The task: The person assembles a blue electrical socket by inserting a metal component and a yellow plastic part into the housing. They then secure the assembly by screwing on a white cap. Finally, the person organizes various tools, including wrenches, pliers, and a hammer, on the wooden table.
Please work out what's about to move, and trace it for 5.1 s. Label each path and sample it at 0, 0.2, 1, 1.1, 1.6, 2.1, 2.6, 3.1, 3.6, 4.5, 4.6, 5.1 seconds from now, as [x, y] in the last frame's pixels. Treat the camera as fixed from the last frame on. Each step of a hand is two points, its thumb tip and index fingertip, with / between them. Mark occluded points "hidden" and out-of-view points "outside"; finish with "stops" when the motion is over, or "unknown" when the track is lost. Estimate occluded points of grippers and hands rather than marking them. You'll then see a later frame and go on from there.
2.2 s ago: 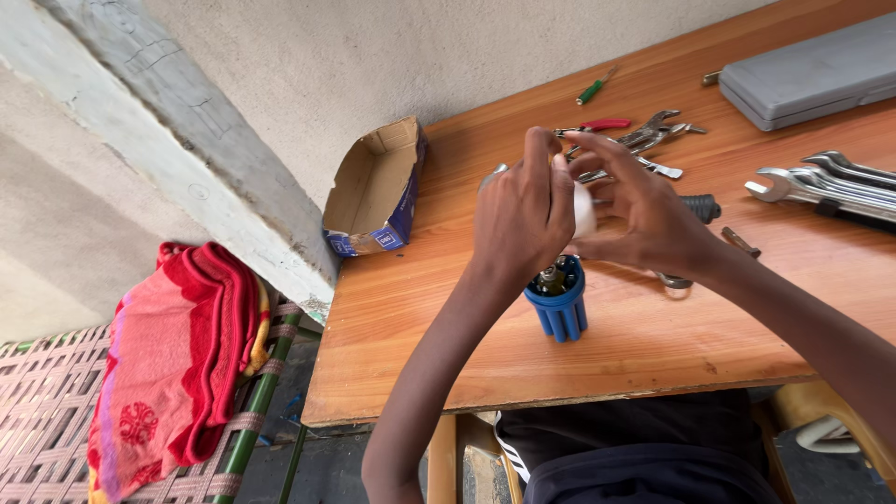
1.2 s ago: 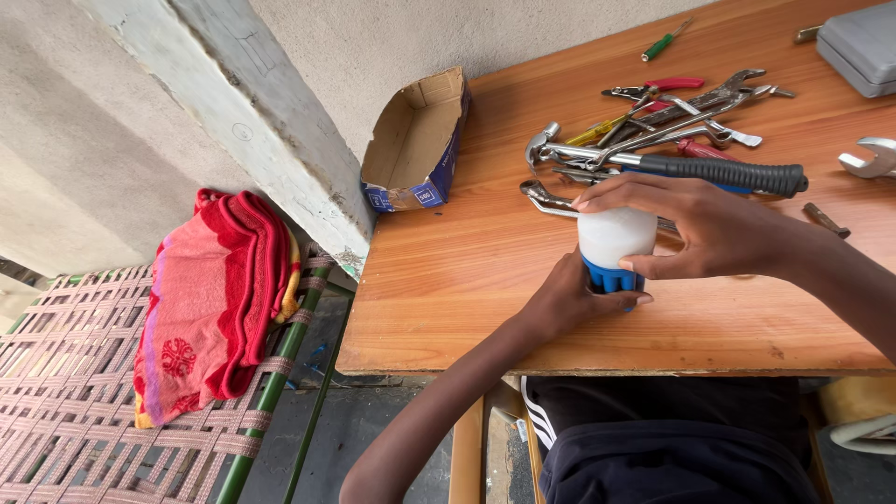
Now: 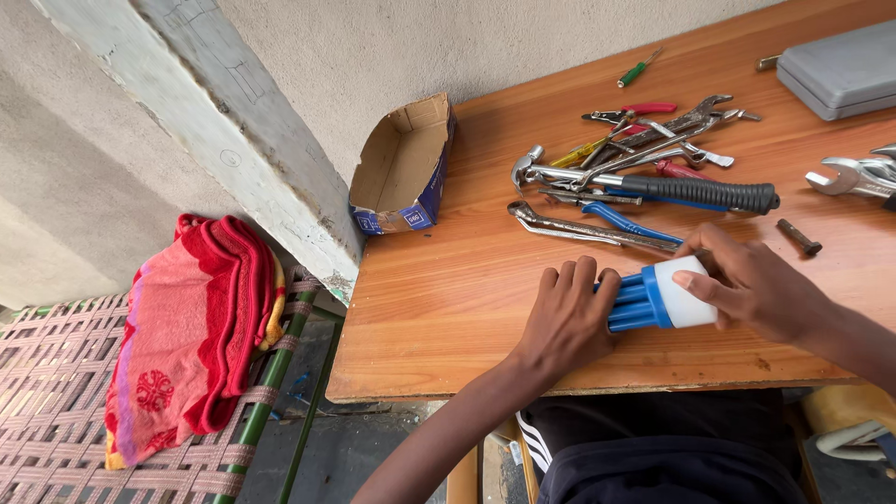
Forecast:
blue ribbed plastic housing: [633, 301] [637, 302] [651, 331] [647, 333] [646, 334] [645, 328] [614, 291] [604, 296] [609, 295] [403, 318] [405, 317] [396, 317]
white plastic cap: [686, 291] [690, 293] [719, 328] [714, 332] [711, 336] [705, 325] [661, 274] [640, 269] [645, 269] [375, 290] [377, 289] [369, 287]
left hand: [602, 327]/[607, 283] [597, 321]/[608, 284] [658, 372]/[631, 304] [658, 373]/[632, 305] [658, 372]/[625, 313] [662, 370]/[623, 306] [636, 320]/[589, 280] [629, 325]/[576, 295] [633, 323]/[577, 298] [421, 312]/[370, 290] [424, 310]/[372, 289] [414, 356]/[372, 355]
right hand: [683, 279]/[689, 266] [705, 261]/[704, 267] [728, 376]/[707, 293] [725, 370]/[713, 297] [713, 368]/[691, 291] [714, 371]/[694, 291] [657, 265]/[648, 234] [612, 266]/[637, 246] [618, 254]/[640, 254] [690, 240]/[704, 222] [704, 265]/[722, 242] [697, 275]/[715, 263]

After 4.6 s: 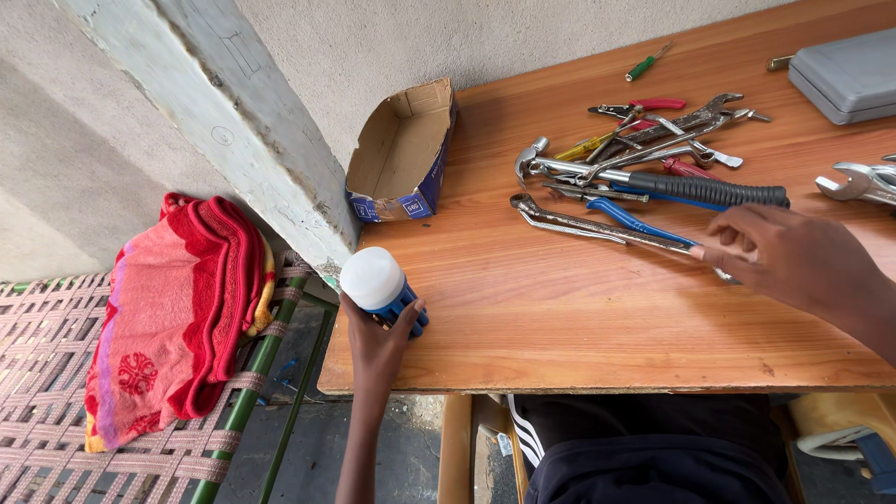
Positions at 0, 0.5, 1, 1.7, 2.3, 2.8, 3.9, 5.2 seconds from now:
long dark ring wrench: [624, 234] [632, 234] [536, 268] [491, 278] [461, 266] stops
silver ring wrench: [643, 143] [643, 143] [643, 143] [643, 143] [643, 143] hidden [469, 263] [468, 259]
chrome offset ring wrench: [651, 151] [651, 151] [651, 151] [651, 151] [651, 151] [651, 151] [651, 151] [613, 159]
left hand: [420, 302]/[366, 278] [410, 349]/[367, 348] [523, 373]/[500, 346] [552, 350]/[526, 306] [491, 335]/[468, 312] [468, 342]/[454, 298] [500, 330]/[437, 299] [480, 333]/[446, 301]
right hand: [709, 261]/[728, 238] [702, 271]/[720, 260] [589, 311]/[614, 299] [549, 351]/[563, 339] [576, 347]/[583, 330] [630, 151]/[622, 131] [487, 229]/[482, 237] [533, 186]/[542, 167]

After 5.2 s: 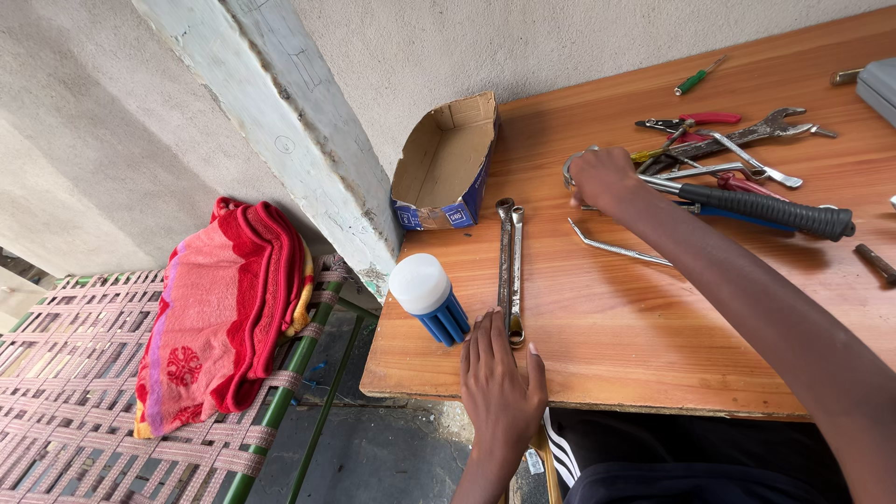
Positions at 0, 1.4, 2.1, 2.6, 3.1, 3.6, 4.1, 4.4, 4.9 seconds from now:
chrome offset ring wrench: [672, 175] [627, 118] [536, 278] [540, 260] stops
claw hammer with black grip: [704, 195] [704, 195] [704, 195] [704, 195] [680, 164] [725, 124] [884, 43] [895, 76] [839, 104]
left hand: [529, 346]/[494, 312] [524, 347]/[492, 312] [507, 351]/[485, 308] [532, 344]/[515, 316] [532, 346]/[531, 313] [530, 347]/[530, 314] stops
right hand: [581, 200]/[591, 181] [680, 54]/[662, 78] [569, 352]/[556, 335] [604, 322]/[571, 290] [748, 173]/[736, 136] [808, 101]/[812, 76] outside outside [837, 131]/[856, 144]

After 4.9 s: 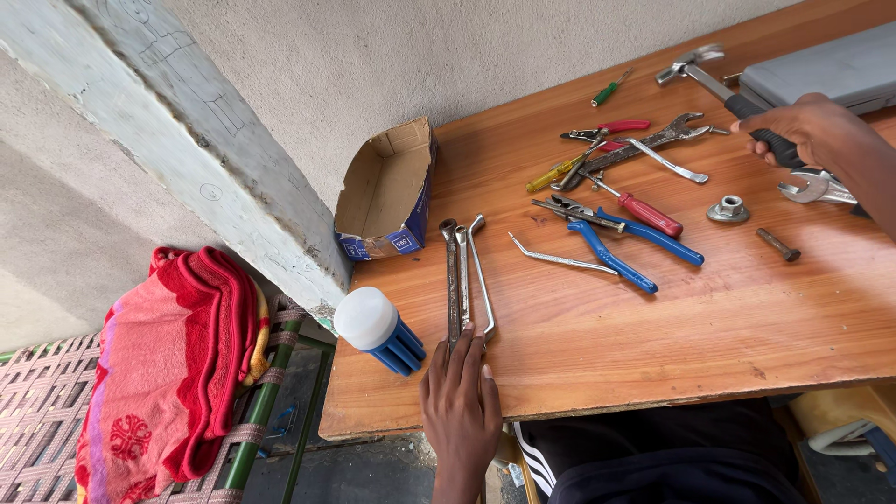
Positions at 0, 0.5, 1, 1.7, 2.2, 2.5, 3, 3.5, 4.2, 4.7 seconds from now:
red-handled screwdriver: [638, 209] [638, 209] [651, 214] [655, 180] [552, 211] [476, 274] [466, 294] stops
left hand: [481, 369]/[478, 336] [481, 371]/[477, 336] [483, 371]/[479, 335] [482, 370]/[478, 334] [483, 370]/[457, 333] [485, 369]/[452, 333] [484, 366]/[460, 330] [484, 333]/[460, 322] [476, 331]/[451, 316] [477, 335]/[451, 313]
right hand: [739, 127]/[757, 136] [754, 149]/[777, 127] [634, 220]/[641, 205] [667, 194]/[677, 182] [552, 224]/[548, 205] [477, 281]/[485, 267] [504, 261]/[496, 249] [627, 180]/[635, 171] [674, 157]/[678, 147] [683, 171]/[702, 162]

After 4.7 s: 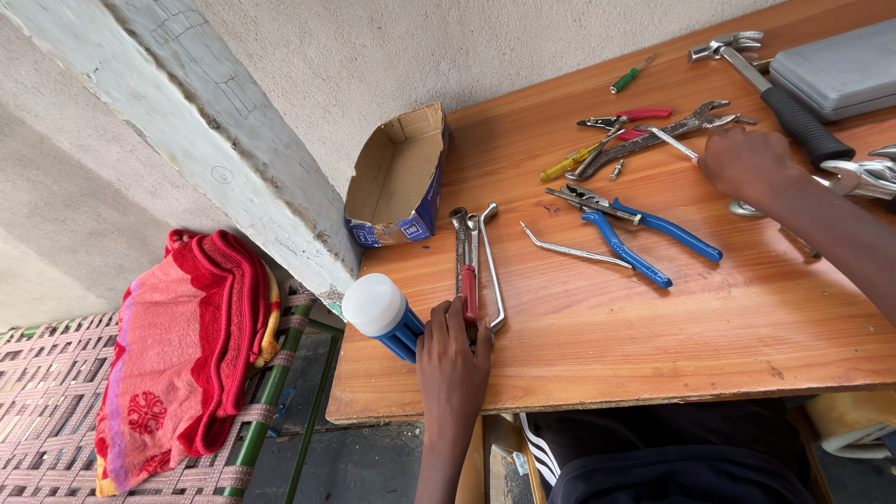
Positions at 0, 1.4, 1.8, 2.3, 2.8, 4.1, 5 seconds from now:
red-handled screwdriver: [469, 283] [458, 284] [456, 283] [453, 286] [512, 274] [512, 273] [890, 204]
small silver offset wrench: [683, 148] [468, 276] [468, 262] [488, 265] [596, 238] [615, 247] [615, 247]
left hand: [485, 323]/[459, 300] [461, 335]/[456, 305] [459, 335]/[453, 303] [465, 324]/[451, 309] [519, 323]/[508, 302] [519, 293]/[502, 288] [657, 174]/[666, 153]
right hand: [703, 160]/[723, 152] [481, 292]/[490, 301] [499, 312]/[474, 303] [540, 270]/[521, 262] [660, 274]/[619, 257] [735, 189]/[717, 185] [873, 247]/outside

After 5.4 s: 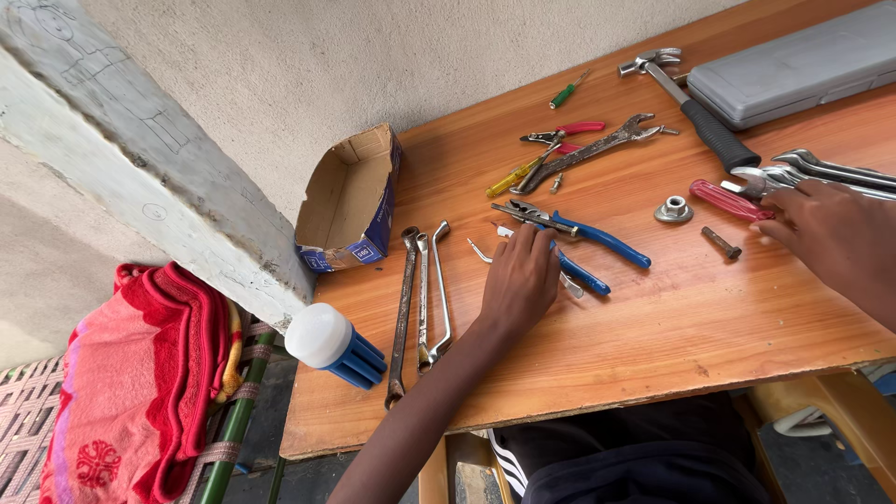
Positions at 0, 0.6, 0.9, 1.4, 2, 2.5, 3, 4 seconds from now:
red-handled screwdriver: [739, 204] [710, 220] stops
rusty bolt: [721, 242] [702, 244] [693, 244] [679, 243] [662, 242] stops
silver flanged nut: [673, 210] [673, 210] [654, 203] [609, 216] stops
large worn open-end wrench: [587, 151] [587, 151] [587, 151] [587, 151] [575, 159] [585, 170] [579, 159] [448, 275]
left hand: [556, 254]/[554, 238] [581, 267]/[578, 248] [578, 265]/[574, 243] [539, 240]/[534, 217] [468, 206]/[458, 207] [425, 202]/[423, 209] [416, 201]/[415, 208] [362, 306]/[346, 284]
right hand: [757, 229]/[771, 207] [702, 241]/[707, 220] [660, 267]/[667, 209] [618, 237]/[612, 203] [613, 158]/[605, 132] [603, 177]/[615, 160] [601, 165]/[608, 149] [454, 276]/[447, 290]

